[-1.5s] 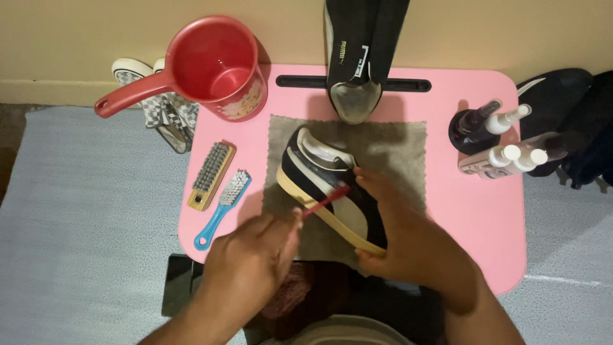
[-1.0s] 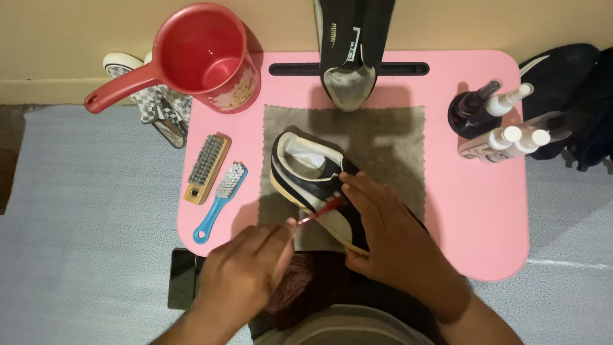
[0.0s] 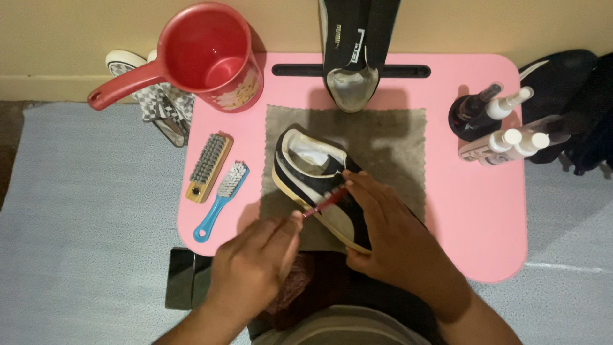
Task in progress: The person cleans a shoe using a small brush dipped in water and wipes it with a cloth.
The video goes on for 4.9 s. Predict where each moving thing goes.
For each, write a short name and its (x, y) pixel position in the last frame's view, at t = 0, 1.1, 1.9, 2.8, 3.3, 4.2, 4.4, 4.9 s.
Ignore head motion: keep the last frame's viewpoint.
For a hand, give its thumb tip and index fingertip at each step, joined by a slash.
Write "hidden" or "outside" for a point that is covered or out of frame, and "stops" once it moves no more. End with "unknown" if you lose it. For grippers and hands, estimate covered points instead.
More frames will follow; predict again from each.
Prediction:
red toothbrush: (306, 214) (283, 197) (269, 184) (296, 205) (296, 200) (291, 184) (299, 197) (221, 212)
left hand: (299, 232)/(298, 215) (275, 216)/(277, 200) (270, 204)/(269, 191) (294, 225)/(292, 212) (290, 223)/(291, 207) (282, 203)/(283, 187) (286, 217)/(289, 200) (225, 221)/(223, 210)
right hand: (356, 246)/(349, 185) (352, 247)/(352, 172) (355, 248)/(355, 171) stops

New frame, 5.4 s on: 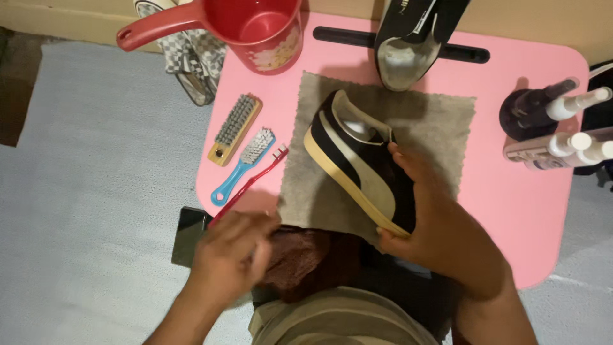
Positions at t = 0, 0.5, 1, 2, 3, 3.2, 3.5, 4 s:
dark brown cloth: (301, 261) (294, 260) (338, 291) (325, 192) (298, 187) (326, 190) (303, 190) (291, 190)
left hand: (264, 232)/(274, 222) (253, 262)/(261, 254) (271, 332)/(261, 324) (324, 147)/(323, 114) (355, 186)/(368, 159) (368, 164)/(366, 151) (373, 202)/(388, 181) (354, 183)/(366, 153)

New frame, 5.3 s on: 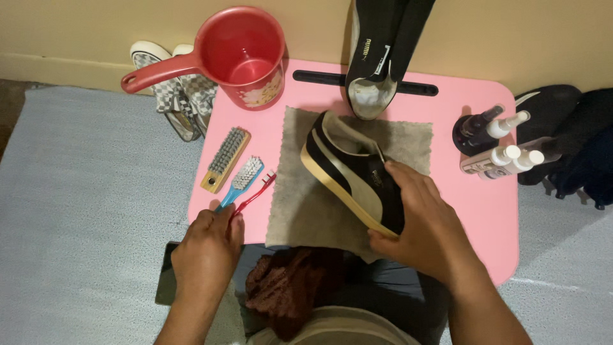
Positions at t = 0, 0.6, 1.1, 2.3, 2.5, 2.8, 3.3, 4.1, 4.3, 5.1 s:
red toothbrush: (241, 206) (230, 159) hidden (219, 108) (300, 174) (340, 188) (333, 184) (332, 180) (343, 189) (353, 202)
left hand: (234, 217)/(231, 207) (206, 186)/(211, 178) (195, 61)/(202, 52) (201, 127)/(207, 124) (268, 193)/(276, 183) (311, 207)/(311, 198) (303, 204)/(307, 200) (307, 200)/(309, 202) (311, 201)/(313, 202) (318, 215)/(320, 214)
right hand: (373, 236)/(387, 165) (356, 217)/(373, 172) (373, 193)/(377, 177) (376, 177)/(375, 182) (382, 173)/(376, 178) (380, 177)/(375, 182) stops

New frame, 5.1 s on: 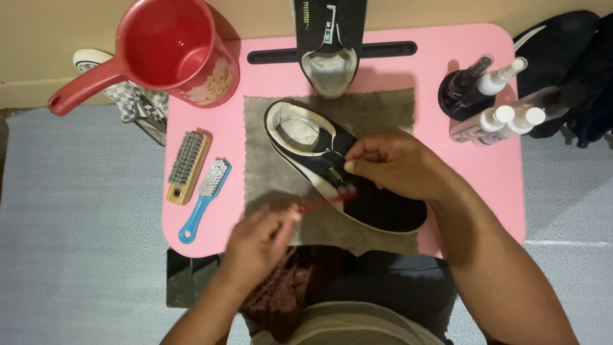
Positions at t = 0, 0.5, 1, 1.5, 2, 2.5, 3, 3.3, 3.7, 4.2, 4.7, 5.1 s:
red toothbrush: (307, 207) (313, 214) (279, 184) (285, 183) (274, 182) (278, 178) (295, 179) (291, 177) (305, 182) (298, 175) (289, 171) (308, 193)
left hand: (290, 214)/(292, 214) (301, 215)/(303, 220) (278, 199)/(273, 211) (282, 193)/(281, 200) (274, 195)/(271, 201) (277, 193)/(276, 194) (282, 192)/(284, 190) (280, 186)/(283, 186) (285, 190)/(286, 193) (283, 189)/(285, 184) (282, 189)/(284, 189) (288, 203)/(292, 201)

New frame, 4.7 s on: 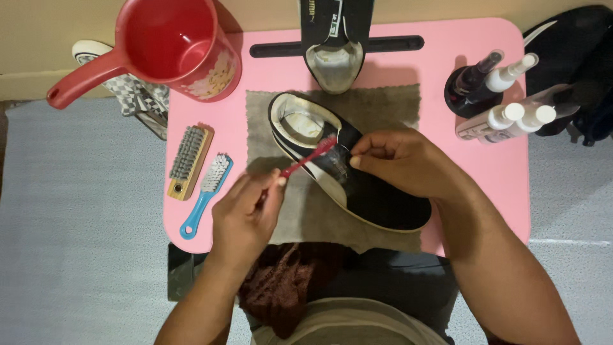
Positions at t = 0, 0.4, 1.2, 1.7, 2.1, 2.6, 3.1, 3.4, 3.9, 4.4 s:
red toothbrush: (292, 169) (311, 191) (308, 200) (306, 193) (320, 218) (112, 47) (160, 43) (149, 45) (122, 64) (297, 200)
left hand: (285, 186)/(287, 187) (291, 201)/(294, 198) (296, 210)/(300, 207) (296, 212)/(294, 214) (299, 225)/(306, 222) (99, 63)/(104, 58) (120, 60)/(129, 45) (101, 57)/(114, 49) (108, 84)/(115, 88) (282, 215)/(286, 199)
right hand: (354, 158)/(351, 163) (358, 156)/(353, 161) (355, 162)/(351, 163) (355, 163)/(353, 163) (354, 163)/(353, 164) (358, 191)/(362, 182) (363, 184)/(367, 183) (364, 180)/(372, 181) (369, 175)/(380, 173) (371, 169)/(381, 168)

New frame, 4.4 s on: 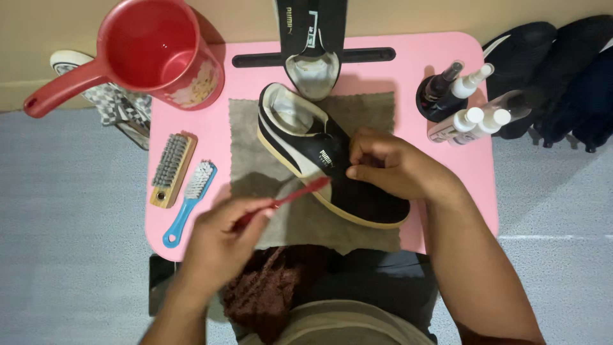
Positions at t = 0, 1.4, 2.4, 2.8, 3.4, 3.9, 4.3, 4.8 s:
red toothbrush: (280, 202) (309, 222) (301, 206) (321, 227) (313, 213) (321, 220) (312, 219) (315, 212)
left hand: (265, 218)/(269, 201) (298, 229)/(296, 225) (290, 226)/(291, 216) (304, 235)/(306, 226) (299, 226)/(300, 218) (305, 234)/(305, 224) (299, 226)/(302, 225) (302, 224)/(304, 221)

